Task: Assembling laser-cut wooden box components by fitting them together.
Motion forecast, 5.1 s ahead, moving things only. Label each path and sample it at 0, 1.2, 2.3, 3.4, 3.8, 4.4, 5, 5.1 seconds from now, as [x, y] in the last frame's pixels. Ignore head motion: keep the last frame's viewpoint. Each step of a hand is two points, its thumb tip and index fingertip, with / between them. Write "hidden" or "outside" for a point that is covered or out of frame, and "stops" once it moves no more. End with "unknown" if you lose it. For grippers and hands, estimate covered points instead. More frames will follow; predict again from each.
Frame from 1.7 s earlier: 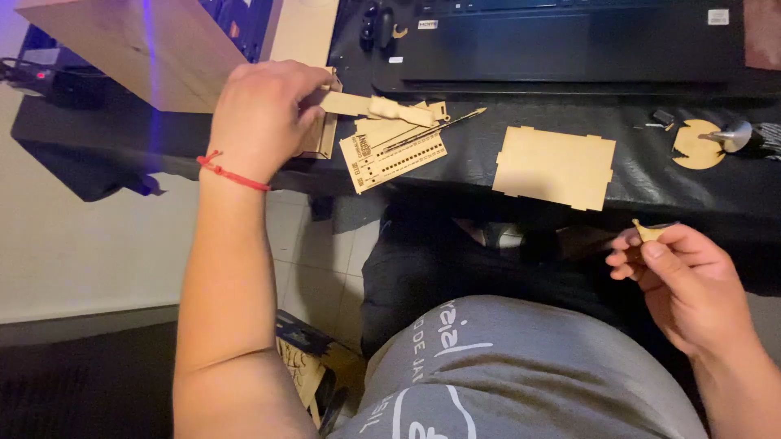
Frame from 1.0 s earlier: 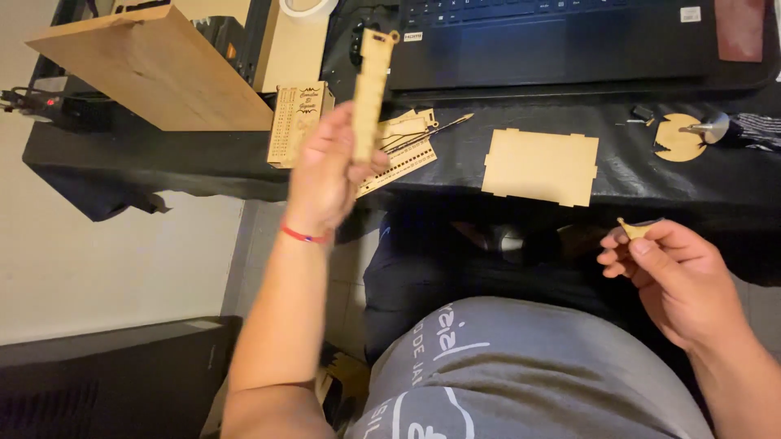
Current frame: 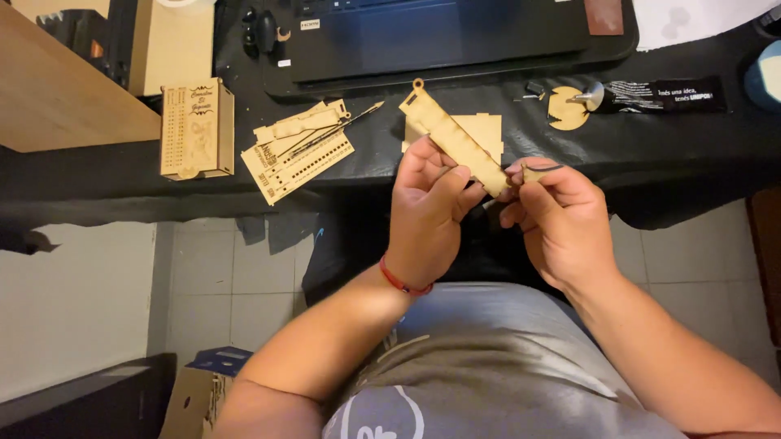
long notched wooden strip: [455, 140] [483, 226] [524, 284] [535, 286] [537, 292] [540, 294] stops
small curved triangular wooden piece: [532, 174] [562, 176] [548, 319] [580, 283] [568, 303] [610, 279] [582, 305] [596, 293]
left hand: [466, 167]/[452, 138] [437, 264]/[445, 265] [468, 345]/[498, 347] [475, 350]/[503, 349] [479, 353]/[508, 357] [484, 352]/[509, 357] [482, 353]/[509, 364] [482, 350]/[512, 364]
right hand: [526, 188]/[528, 188] [555, 185]/[564, 189] [568, 321]/[558, 336] [588, 297]/[597, 284] [574, 315]/[588, 304] [616, 292]/[635, 281] [592, 315]/[600, 304] [601, 305]/[612, 289]

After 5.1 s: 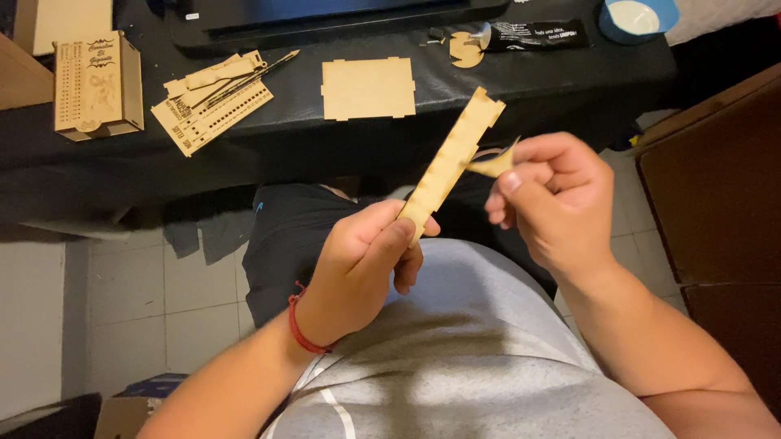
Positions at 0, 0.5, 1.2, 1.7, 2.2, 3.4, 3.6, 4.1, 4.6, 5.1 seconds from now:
long notched wooden strip: [450, 163] [438, 157] [369, 125] [372, 129] [371, 130] [364, 131] [362, 132] [386, 111] [399, 100] [402, 102]
small curved triangular wooden piece: [498, 165] [542, 116] [479, 54] [479, 47] [476, 50] [467, 48] [462, 47] [483, 99] [435, 152] [438, 156]
left hand: [405, 220]/[435, 239] [396, 214]/[425, 230] [344, 183]/[372, 195] [345, 189]/[374, 197] [345, 189]/[376, 199] [338, 191]/[368, 203] [338, 191]/[367, 201] [356, 172]/[389, 188] [368, 170]/[395, 197] [370, 174]/[394, 200]
right hand: [503, 171]/[510, 160] [551, 124]/[559, 117] [485, 62]/[491, 69] [483, 55]/[487, 63] [484, 63]/[487, 71] [488, 51]/[487, 65] [478, 48]/[480, 62] [510, 89]/[510, 93] [469, 140]/[463, 152] [463, 148]/[464, 156]

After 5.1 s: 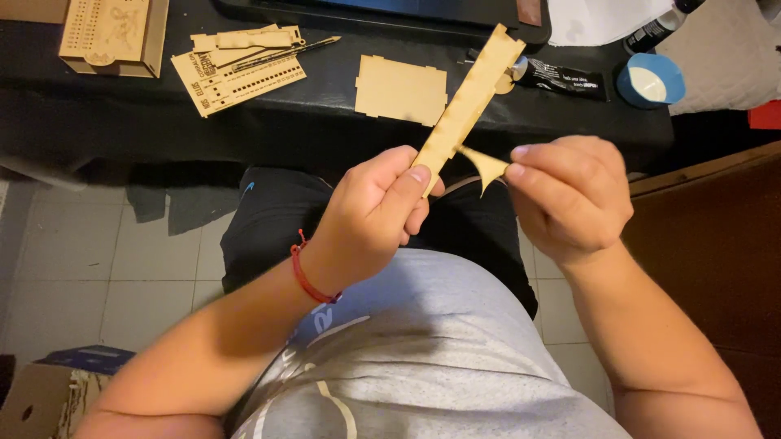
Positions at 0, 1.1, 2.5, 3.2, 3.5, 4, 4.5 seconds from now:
long notched wooden strip: [466, 107] [467, 111] [469, 120] [478, 120] [477, 130] [480, 131] [481, 135]
small curved triangular wooden piece: [488, 167] [493, 156] [496, 162] [507, 164] [554, 121] [582, 107] [556, 113]
left hand: [418, 171]/[432, 202] [420, 173]/[427, 211] [421, 186]/[428, 219] [424, 191]/[425, 224] [424, 200]/[430, 228] stops
right hand: [515, 164]/[514, 172] [509, 161]/[517, 161] [508, 176]/[516, 165] [516, 173]/[525, 176] [560, 134]/[575, 137] [585, 117]/[605, 127] [590, 113]/[585, 129]

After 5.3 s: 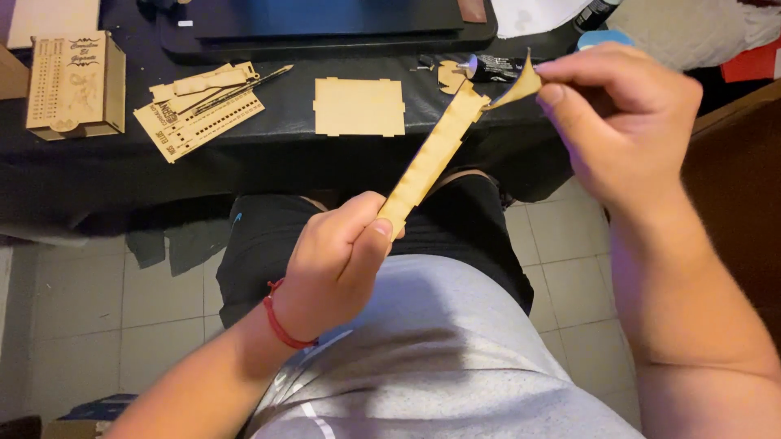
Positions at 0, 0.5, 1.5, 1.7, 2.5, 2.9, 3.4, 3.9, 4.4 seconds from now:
long notched wooden strip: [433, 156] [437, 166] [437, 171] [436, 168] [434, 174] [434, 174] [441, 176] stops
small curved triangular wooden piece: [522, 84] [513, 90] [536, 73] [516, 99] [506, 150] [509, 145] [531, 137] [502, 134] [527, 135]
left hand: [381, 220]/[384, 250] [382, 222]/[379, 257] [381, 226]/[382, 255] [383, 223]/[383, 255] [381, 228]/[382, 261] [383, 228]/[388, 260] [386, 232]/[385, 263] [391, 231]/[398, 266] [392, 227]/[397, 265]
right hand: [542, 79]/[544, 73] [529, 82]/[529, 74] [554, 68]/[554, 60] [536, 92]/[536, 84] [540, 149]/[529, 158] [541, 155]/[528, 162] [546, 141]/[557, 137] [514, 149]/[522, 153] [539, 149]/[544, 146]

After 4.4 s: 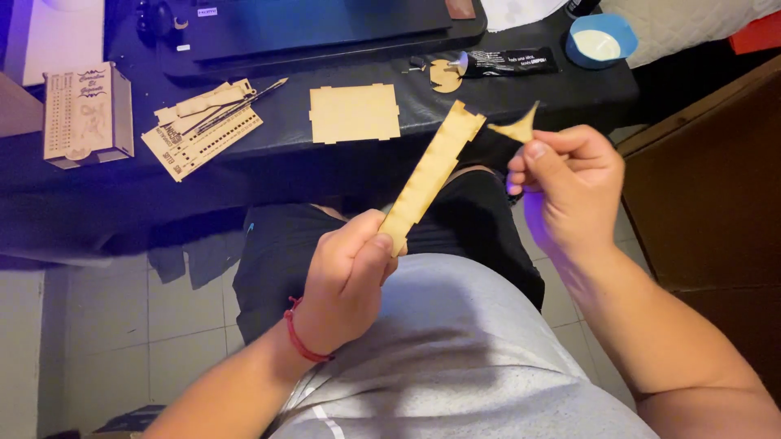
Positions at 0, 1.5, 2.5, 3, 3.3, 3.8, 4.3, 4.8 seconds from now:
long notched wooden strip: [431, 176] [348, 155] [340, 148] [340, 158] [340, 159] [340, 160] [342, 162] [346, 150]
small curved triangular wooden piece: [519, 129] [482, 44] [497, 62] [461, 79] [458, 77] [462, 73] [477, 47] [500, 32]
left hand: [385, 230]/[393, 267] [319, 226]/[337, 246] [310, 220]/[329, 240] [316, 222]/[333, 241] [316, 224]/[333, 243] [315, 225]/[332, 244] [317, 222]/[334, 244] [331, 211]/[354, 219]
right hand: [531, 142]/[536, 139] [494, 51]/[495, 53] [507, 49]/[509, 51] [474, 85]/[477, 89] [469, 83]/[472, 87] [476, 81]/[475, 83] [487, 57]/[491, 61] [500, 41]/[511, 41]

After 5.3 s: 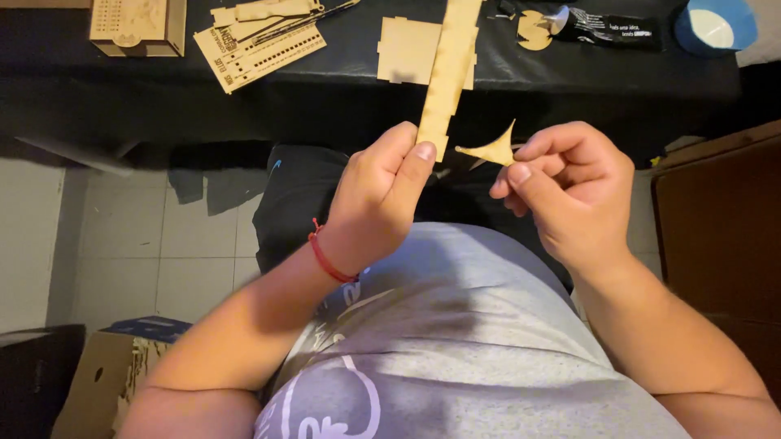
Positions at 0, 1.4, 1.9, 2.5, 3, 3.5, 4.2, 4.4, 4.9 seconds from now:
long notched wooden strip: [449, 68] [454, 77] [465, 85] [476, 89] [485, 97] [494, 91] [499, 102] [507, 111] [511, 113]
small curved triangular wooden piece: [495, 150] [489, 152] [484, 180] [500, 170] [495, 174] [516, 165] [524, 148] [521, 169] [510, 169]
left hand: [425, 146]/[404, 179] [433, 159]/[430, 188] [435, 150]/[430, 194] [441, 158]/[437, 201] [446, 165]/[440, 203] [444, 167]/[440, 204] [445, 173]/[437, 214] [451, 173]/[439, 211] [453, 174]/[452, 213]
right hand: [513, 163]/[524, 159] [511, 163]/[508, 158] [514, 190]/[498, 187] [522, 175]/[515, 176] [531, 185]/[511, 178] [557, 173]/[532, 169] [559, 161]/[539, 154] [559, 179]/[538, 173] [527, 174]/[529, 168]

